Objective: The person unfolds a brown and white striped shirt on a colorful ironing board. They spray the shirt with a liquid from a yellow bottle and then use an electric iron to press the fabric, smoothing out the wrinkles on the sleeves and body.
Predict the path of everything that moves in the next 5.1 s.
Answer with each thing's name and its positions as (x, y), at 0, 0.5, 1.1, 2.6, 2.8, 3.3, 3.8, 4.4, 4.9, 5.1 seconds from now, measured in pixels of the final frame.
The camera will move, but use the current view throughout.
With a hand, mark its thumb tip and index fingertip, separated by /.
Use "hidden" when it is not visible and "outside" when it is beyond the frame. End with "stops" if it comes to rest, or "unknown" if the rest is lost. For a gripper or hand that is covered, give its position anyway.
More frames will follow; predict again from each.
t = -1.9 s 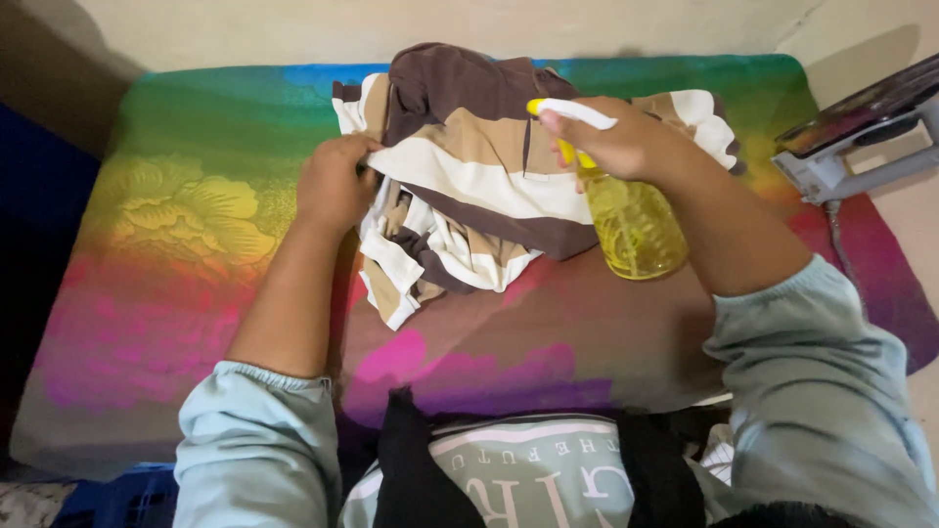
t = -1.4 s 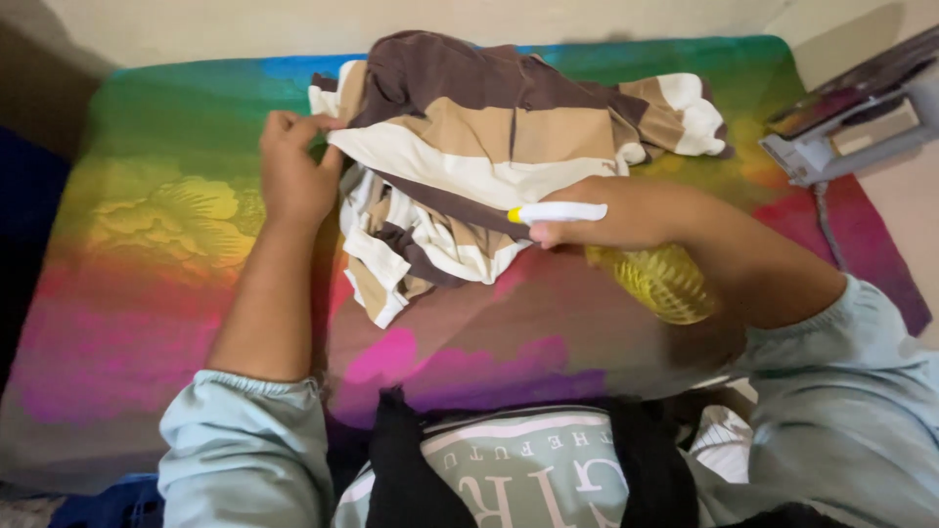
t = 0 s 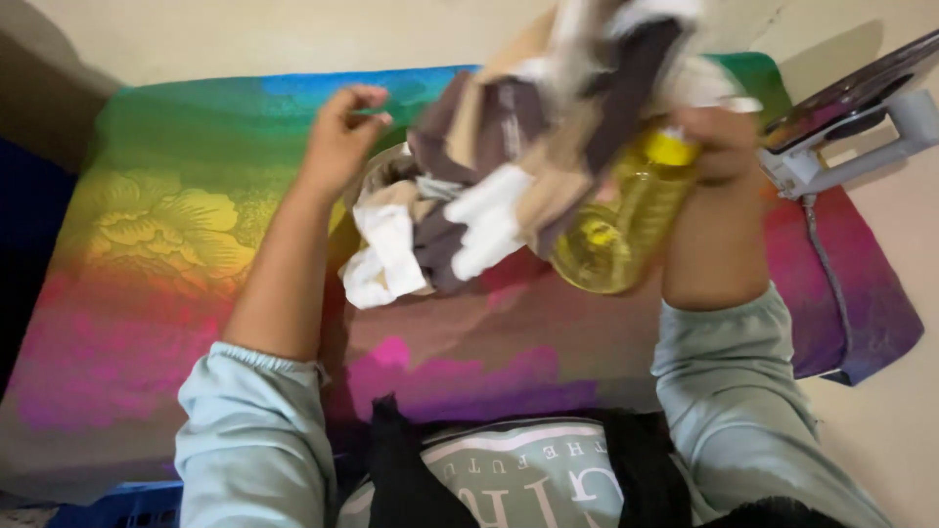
brown and white striped shirt: (514, 161) (686, 226) (508, 172) (493, 202) (490, 199) (473, 178) (499, 185) (531, 200) stops
yellow spray bottle: (628, 210) (673, 166) (712, 128) (622, 214) (631, 241) (678, 208) (715, 166) (710, 55) (699, 45) (696, 59)
left hand: (388, 114)/(388, 95) (576, 199)/(619, 157) (328, 45)/(290, 14) (372, 170)/(361, 177) (388, 167)/(359, 185) (284, 99)/(291, 114) (397, 138)/(381, 110) (530, 269)/(532, 243) (527, 259)/(541, 234) (500, 184)/(508, 180)
right hand: (625, 136)/(600, 88) (808, 186)/(896, 63) (765, 7)/(733, 24) (549, 188)/(555, 193) (539, 242)/(553, 248) (608, 215)/(606, 213) (663, 108)/(681, 139) outside outside (600, 119)/(593, 76)

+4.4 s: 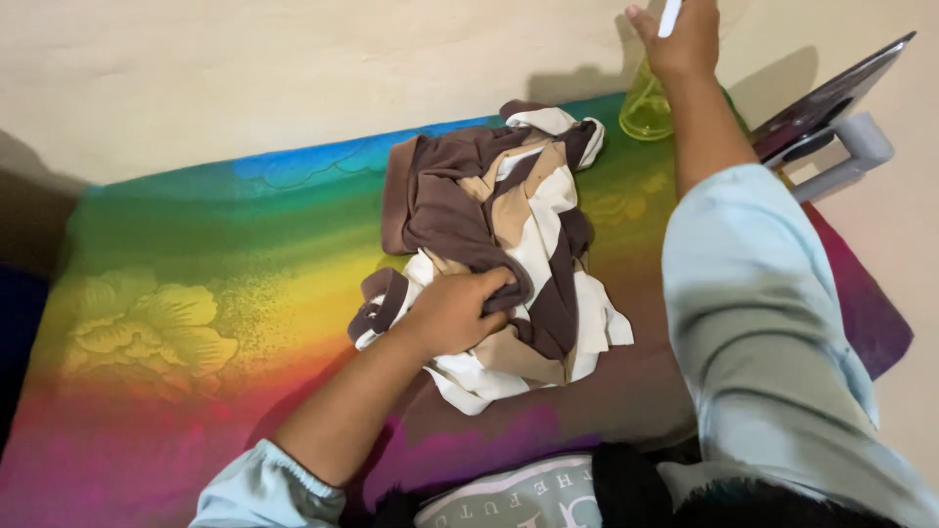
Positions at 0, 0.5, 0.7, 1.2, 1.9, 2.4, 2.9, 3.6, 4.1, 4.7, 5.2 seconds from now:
brown and white striped shirt: (499, 249) (499, 251) (494, 260) (450, 234) (422, 331) (479, 270) (484, 276) (361, 270) (333, 256) (304, 262) (299, 263)
yellow spray bottle: (651, 88) (637, 80) (617, 136) stops
left hand: (508, 315)/(507, 289) (504, 307)/(514, 280) (465, 241)/(473, 236) (346, 204)/(267, 137) (420, 232)/(412, 172) (350, 225)/(335, 209) (447, 269)/(408, 196) (269, 243)/(214, 192) (396, 362)/(407, 344) (450, 306)/(440, 270) (427, 233)/(421, 234)
right hand: (632, 5)/outside (625, 33)/outside (554, 163)/(542, 122) (501, 293)/(488, 267) (471, 244)/(466, 188) (629, 117)/(629, 119) (581, 181)/(593, 151) (557, 166)/(563, 152) (564, 143)/(556, 139) (525, 188)/(547, 192) (545, 163)/(542, 160)

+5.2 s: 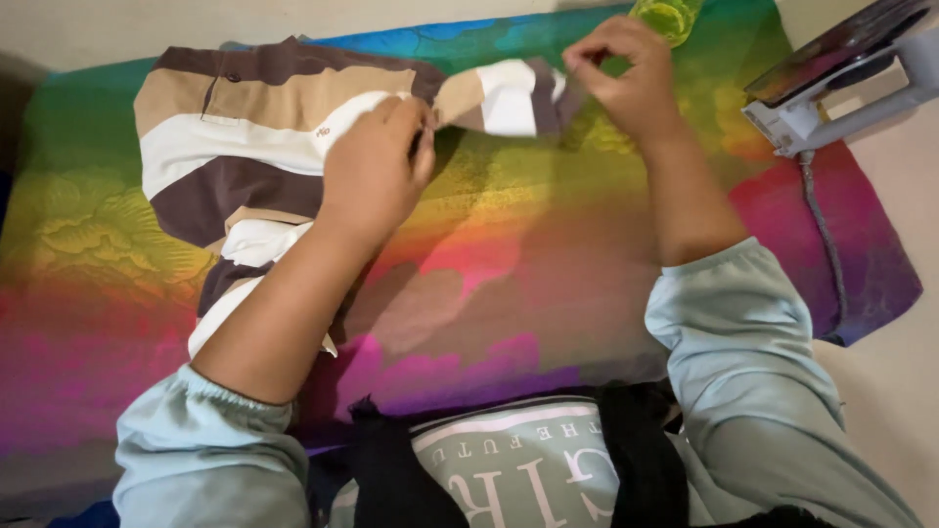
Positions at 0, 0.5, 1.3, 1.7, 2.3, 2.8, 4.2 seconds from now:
brown and white striped shirt: (286, 154) (296, 149) (292, 151) (295, 154) (296, 156) (296, 159) (317, 161)
left hand: (430, 137)/(422, 138) (428, 175)/(427, 167) (417, 177)/(424, 173) (417, 175)/(427, 167) (422, 200)/(425, 182) (408, 218)/(438, 184) (513, 306)/(529, 236)
right hand: (567, 71)/(564, 66) (543, 127)/(538, 107) (518, 148)/(540, 146) (496, 135)/(512, 126) (558, 216)/(539, 200) (553, 143)/(574, 136) (537, 102)/(546, 102)

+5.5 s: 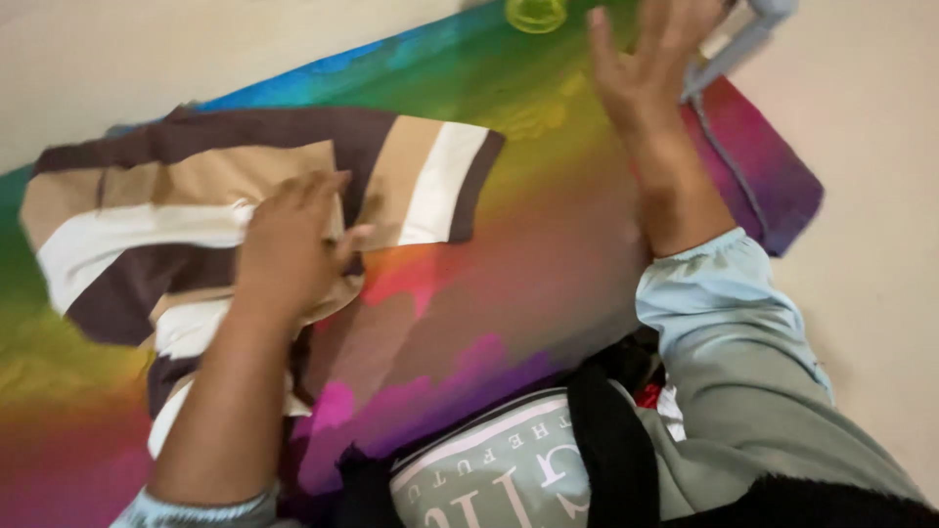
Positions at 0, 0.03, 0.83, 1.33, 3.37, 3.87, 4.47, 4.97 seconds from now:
brown and white striped shirt: (227, 220) (208, 222) stops
grey electric iron: (726, 41) (732, 32) (529, 125) (401, 184) (412, 126) (413, 128) (442, 206) (416, 214)
left hand: (365, 229)/(346, 177) (354, 226)/(338, 178) (315, 236)/(307, 191) (271, 248)/(293, 195) (318, 245)/(297, 185) (318, 245)/(299, 184) stops
right hand: (599, 14)/outside (628, 10)/outside unknown

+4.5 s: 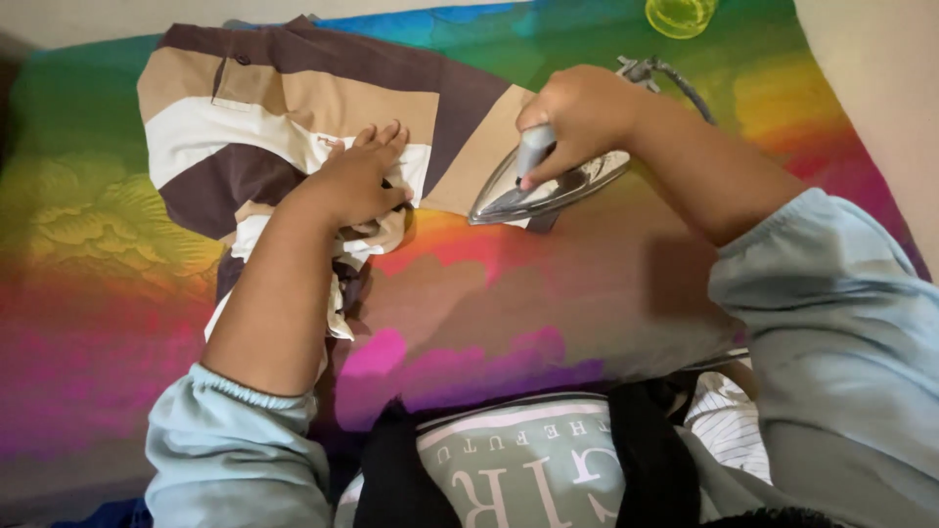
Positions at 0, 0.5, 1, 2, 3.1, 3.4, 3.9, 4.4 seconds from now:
grey electric iron: (552, 176) (525, 177) (526, 187) (534, 79) (567, 125) (539, 210) (558, 173) (567, 129)
right hand: (528, 179)/(557, 143) (500, 182)/(530, 145) (503, 192)/(526, 156) (495, 66)/(536, 35) (532, 113)/(573, 97) (520, 222)/(560, 189) (541, 174)/(581, 148) (541, 119)/(588, 88)

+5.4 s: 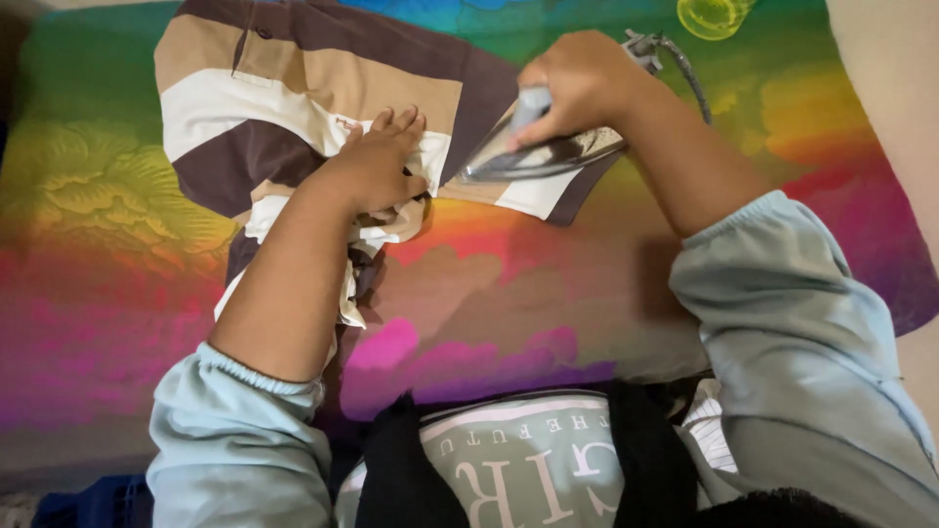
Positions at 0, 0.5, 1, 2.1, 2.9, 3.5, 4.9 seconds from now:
grey electric iron: (543, 144) (542, 92) (544, 84) (556, 112) (530, 179) (570, 173) (553, 88)
left hand: (419, 183)/(422, 116) (420, 181)/(420, 115) (416, 181)/(419, 115) (416, 184)/(420, 119) (415, 190)/(421, 123) (410, 182)/(419, 121) (404, 170)/(449, 155)
right hand: (508, 144)/(554, 104) (514, 80)/(543, 41) (519, 66)/(550, 20) (529, 101)/(559, 72) (505, 181)/(528, 146) (544, 172)/(574, 145) (515, 68)/(562, 39)

